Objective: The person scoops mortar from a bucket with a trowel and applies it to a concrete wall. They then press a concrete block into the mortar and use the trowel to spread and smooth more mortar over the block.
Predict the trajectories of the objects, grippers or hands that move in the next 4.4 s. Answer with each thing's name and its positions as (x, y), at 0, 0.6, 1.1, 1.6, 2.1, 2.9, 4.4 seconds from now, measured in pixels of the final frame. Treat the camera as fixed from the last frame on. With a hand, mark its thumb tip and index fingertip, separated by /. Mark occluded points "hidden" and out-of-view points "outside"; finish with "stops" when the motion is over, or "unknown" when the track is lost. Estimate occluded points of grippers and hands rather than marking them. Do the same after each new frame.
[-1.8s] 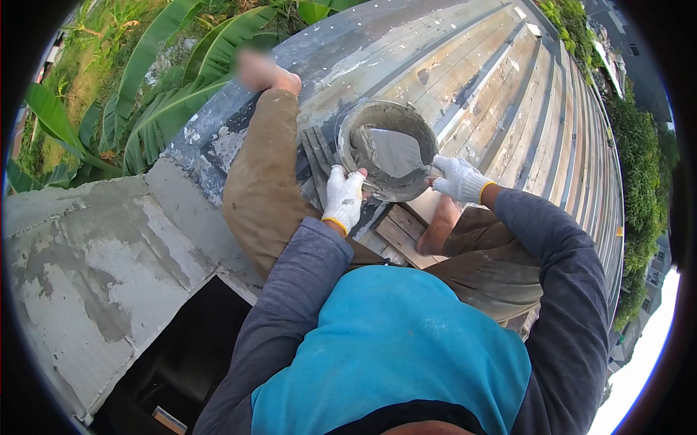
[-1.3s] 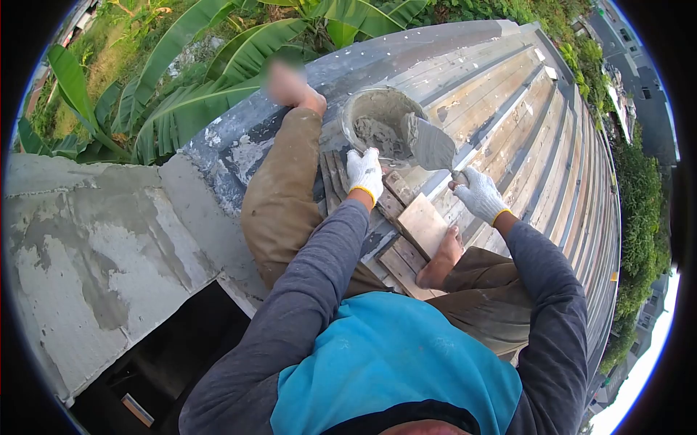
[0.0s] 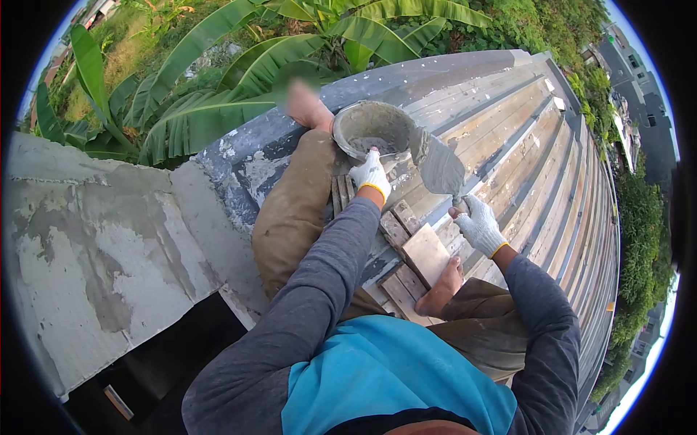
metal trowel with wooden handle: (443, 172) (368, 125) (137, 294) (28, 273) hidden hidden (471, 133)
gray mortar bucket: (374, 135) (298, 290) (298, 290) (298, 290) (298, 290) (298, 290) (383, 136)
left hand: (373, 145)/(364, 160) (334, 196)/(313, 184) (106, 397)/(90, 366) (97, 372)/(103, 346) (98, 372)/(100, 342) (97, 368)/(101, 343) (371, 154)/(372, 155)
right hand: (453, 209)/(463, 205) (387, 192)/(382, 173) (192, 321)/(184, 293) (47, 288)/(35, 248) unknown

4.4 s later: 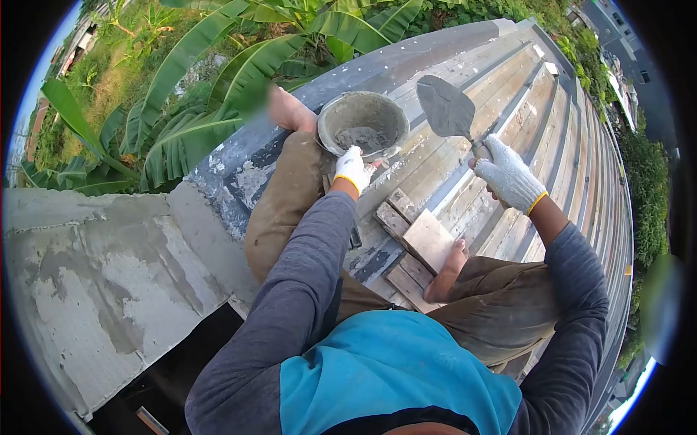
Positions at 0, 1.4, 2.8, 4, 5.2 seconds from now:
metal trowel with wooden handle: (450, 111) (406, 187) (422, 125) hidden hidden
gray mortar bucket: (363, 128) (404, 174) (347, 133) (298, 428) (298, 428)
left hand: (357, 147)/(359, 148) (379, 199)/(369, 184) (335, 146)/(317, 161) (103, 396)/(99, 366) (105, 392)/(103, 364)
right hand: (474, 158)/(482, 149) (444, 207)/(446, 194) (439, 172)/(437, 161) unknown

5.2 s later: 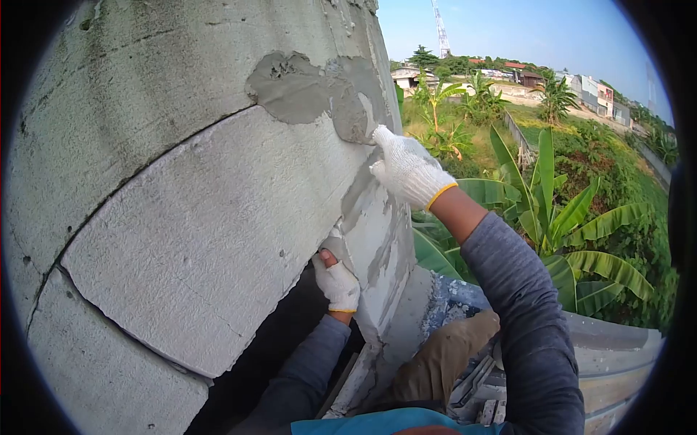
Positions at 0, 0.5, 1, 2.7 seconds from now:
metal trowel with wooden handle: (351, 114) (303, 94) (232, 229) (205, 224)
right hand: (384, 161)/(382, 138) (353, 156)/(343, 133) (325, 250)/(306, 219) (315, 263)/(283, 233)

